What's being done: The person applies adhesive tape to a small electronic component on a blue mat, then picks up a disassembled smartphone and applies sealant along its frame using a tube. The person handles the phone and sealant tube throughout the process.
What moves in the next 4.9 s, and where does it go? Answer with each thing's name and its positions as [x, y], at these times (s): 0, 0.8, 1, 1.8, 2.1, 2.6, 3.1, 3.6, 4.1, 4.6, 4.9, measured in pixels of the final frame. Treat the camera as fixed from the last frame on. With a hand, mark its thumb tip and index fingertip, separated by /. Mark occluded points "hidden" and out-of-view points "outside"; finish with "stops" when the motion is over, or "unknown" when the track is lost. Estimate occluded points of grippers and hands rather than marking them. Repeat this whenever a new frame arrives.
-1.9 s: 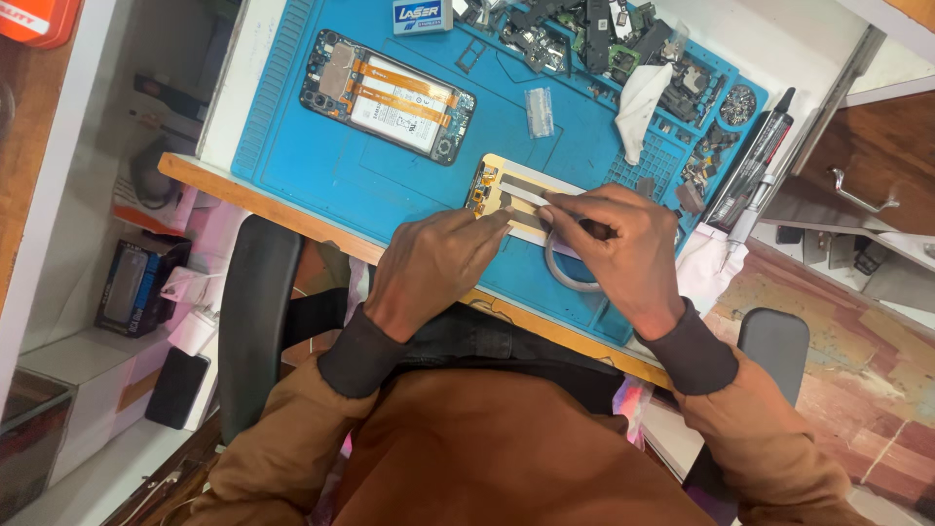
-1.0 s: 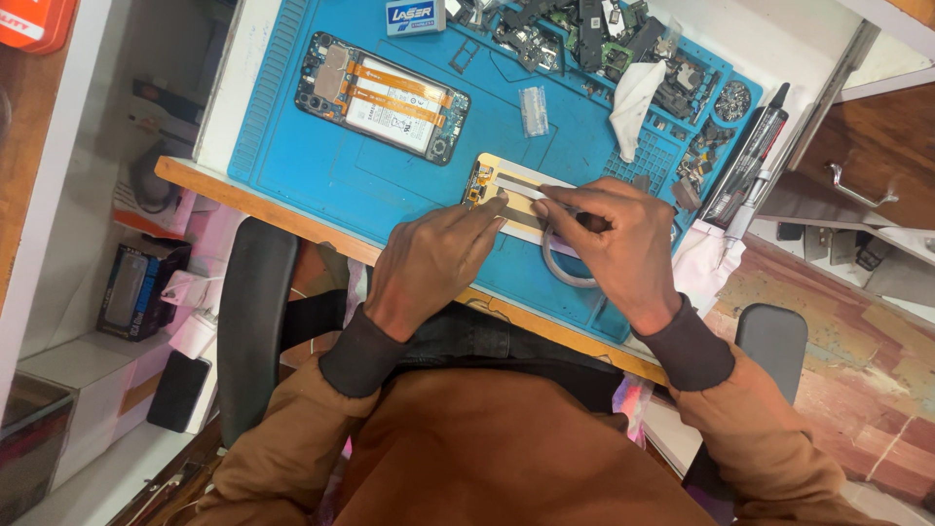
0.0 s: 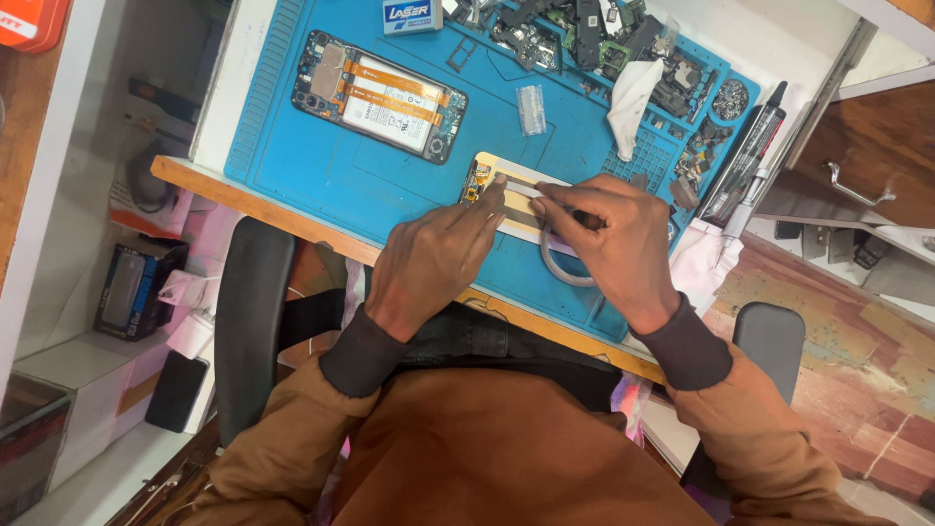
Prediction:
roll of thin white adhesive tape: [576, 248] [626, 257] [625, 263] [626, 269] [625, 269] [624, 269] [624, 268] [629, 264] stops
left hand: [497, 222]/[500, 179] [493, 219]/[495, 180] [498, 223]/[493, 178] [502, 227]/[492, 177] [501, 227]/[490, 179] [542, 243]/[545, 189] [514, 223]/[515, 179] [503, 219]/[503, 177] [505, 217]/[505, 175] [589, 220]/[561, 239] [597, 215]/[564, 247]
right hand: [544, 205]/[547, 187] [600, 235]/[594, 211] [600, 248]/[590, 222] [595, 249]/[587, 220] [597, 249]/[587, 219] [593, 250]/[585, 221] [592, 249]/[583, 221] [599, 244]/[600, 203] [602, 246]/[598, 219] [619, 224]/[623, 204] [617, 226]/[622, 209]

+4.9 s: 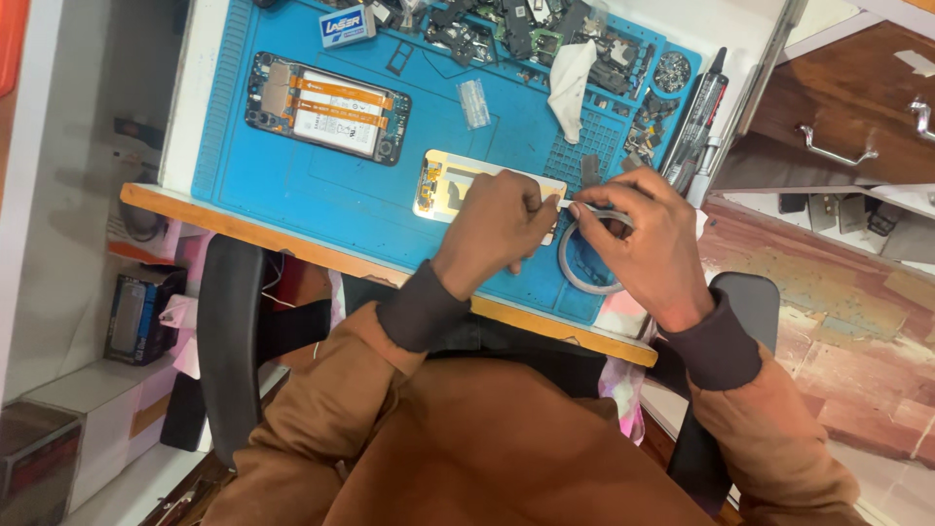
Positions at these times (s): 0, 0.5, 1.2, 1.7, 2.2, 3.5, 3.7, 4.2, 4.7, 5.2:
roll of thin white adhesive tape: [598, 251] [598, 252] [593, 254] [596, 255] [594, 256] [606, 272] [611, 272] [582, 278] [538, 271] [508, 268]
left hand: [558, 203]/[530, 238] [558, 201]/[529, 231] [554, 196]/[527, 224] [552, 203]/[527, 222] [551, 202]/[529, 220] [556, 205]/[534, 220] [559, 206]/[538, 225] [547, 244]/[543, 238] [474, 234]/[467, 238] [370, 178]/[371, 164]
right hand: [577, 213]/[581, 195] [575, 216]/[577, 201] [570, 217]/[574, 202] [569, 216]/[573, 201] [573, 222]/[571, 204] [582, 243]/[579, 221] [587, 245]/[587, 221] [570, 252]/[564, 239] [504, 249]/[504, 215] [475, 220]/[473, 198]

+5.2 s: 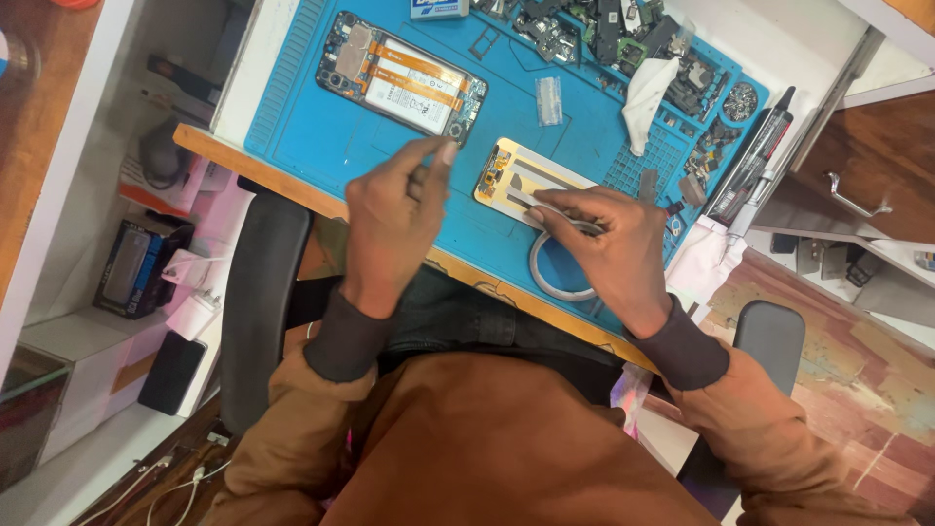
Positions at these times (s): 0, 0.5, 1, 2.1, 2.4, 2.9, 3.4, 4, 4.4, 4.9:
roll of thin white adhesive tape: [567, 263] [565, 258] [563, 257] [562, 258] [561, 258] [563, 258] [562, 259] [578, 258] [620, 280] [620, 283]
left hand: [449, 156]/[448, 143] [490, 219]/[490, 204] [492, 223]/[499, 201] [480, 208]/[484, 188] [489, 223]/[502, 201] [491, 222]/[494, 207] [491, 221]/[498, 200] [503, 228]/[509, 183] [501, 226]/[501, 179] [472, 228]/[498, 179]
right hand: [542, 213]/[542, 192] [538, 208]/[538, 190] [536, 208]/[539, 190] [534, 209]/[539, 191] [534, 209]/[539, 192] [533, 211]/[538, 193] [533, 208]/[539, 194] [560, 223]/[560, 192] [592, 262]/[584, 234] [593, 264]/[581, 230]

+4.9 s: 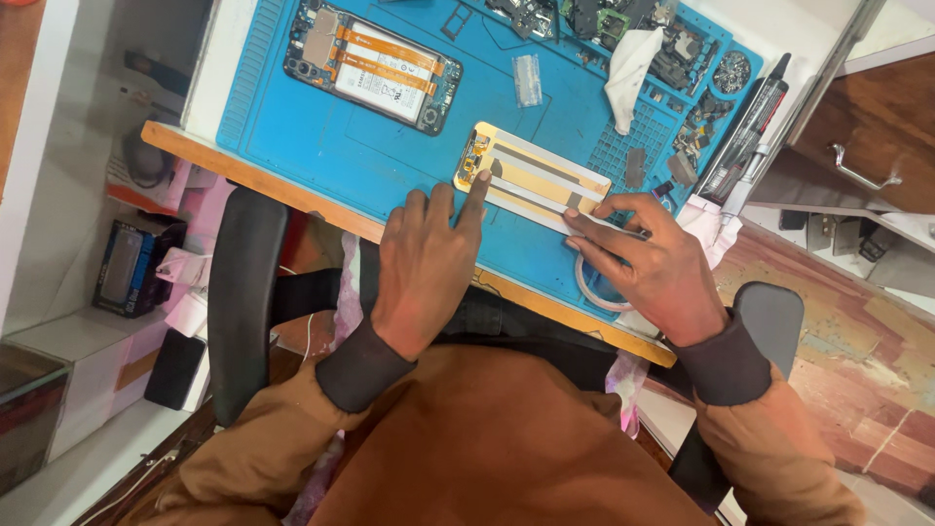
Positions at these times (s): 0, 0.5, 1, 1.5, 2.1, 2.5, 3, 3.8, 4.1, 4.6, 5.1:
left hand: [456, 222]/[479, 170] [457, 223]/[480, 171] [545, 247]/[547, 194] [495, 222]/[506, 183] [484, 219]/[491, 182] [482, 217]/[491, 178] [506, 234]/[517, 190] [582, 218]/[552, 235] stops
right hand: [583, 254]/[569, 219] [582, 253]/[570, 221] [571, 249]/[564, 222] [571, 251]/[564, 222] [576, 254]/[575, 212] [580, 258]/[582, 219] [590, 253]/[600, 203] [606, 230]/[614, 220] stops

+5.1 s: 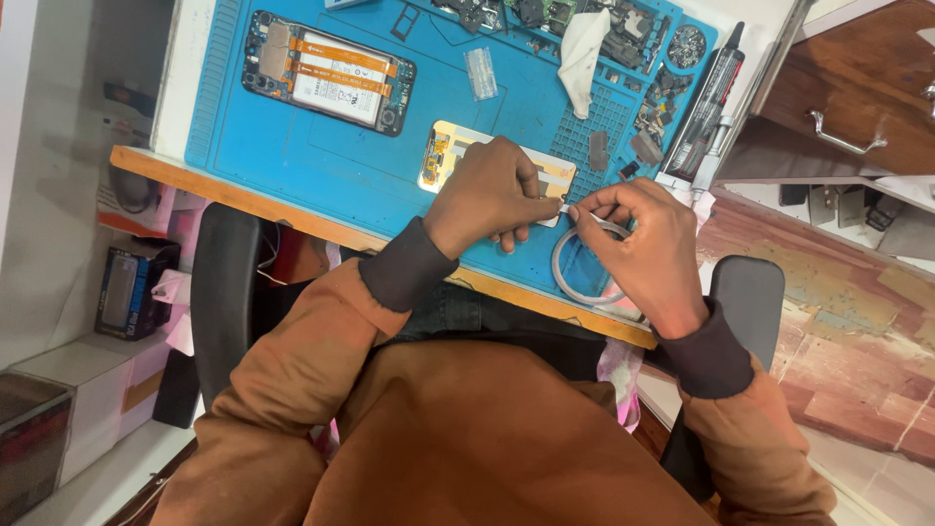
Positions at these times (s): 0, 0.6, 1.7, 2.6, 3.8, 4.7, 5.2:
roll of thin white adhesive tape: [593, 263] [595, 265] [597, 268] [602, 266] [599, 268] [584, 280] [548, 283]
left hand: [559, 209]/[529, 224] [556, 204]/[527, 218] [555, 204]/[528, 216] [551, 205]/[528, 213] [554, 201]/[531, 207] [550, 276]/[565, 238] [524, 266]/[550, 250]
right hand: [576, 219]/[585, 210] [577, 224]/[582, 209] [576, 230]/[581, 217] [583, 222]/[585, 206] [573, 229]/[576, 213] [624, 278]/[605, 262] [568, 314]/[574, 234]

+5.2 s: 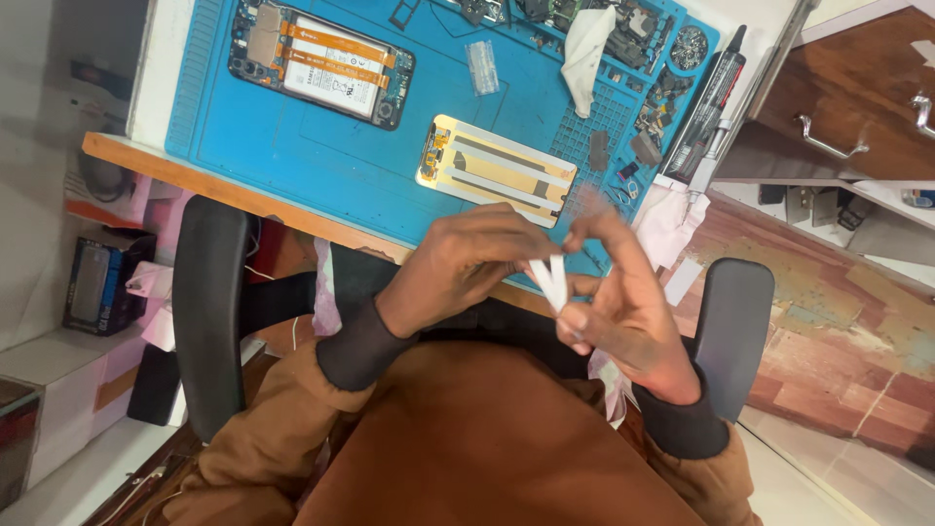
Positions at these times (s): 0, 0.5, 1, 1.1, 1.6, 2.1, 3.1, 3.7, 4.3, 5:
roll of thin white adhesive tape: [552, 286] [555, 275] [575, 274] [580, 276] [671, 150] [650, 98] [650, 109] [650, 109] [631, 96] outside
gold-backed phone display panel: [497, 171] [497, 171] [497, 171] [497, 171] [497, 171] [507, 169] [523, 188] [533, 182] [396, 8] [427, 10]
left hand: [524, 267]/[552, 251] [527, 259]/[550, 240] [557, 284]/[573, 239] [561, 280]/[573, 242] [533, 234]/[542, 149] [503, 211]/[521, 131] [546, 177]/[533, 147] [539, 151]/[528, 149] [350, 16]/outside [392, 49]/[391, 10]
right hand: [569, 318]/[576, 235] [581, 292]/[558, 296] [590, 278]/[562, 287] [585, 275]/[564, 292] [717, 168]/[684, 190] [607, 147]/[626, 120] [580, 184]/[562, 174] [606, 177]/[579, 169] [599, 141]/[613, 122] [576, 88]/[579, 55]

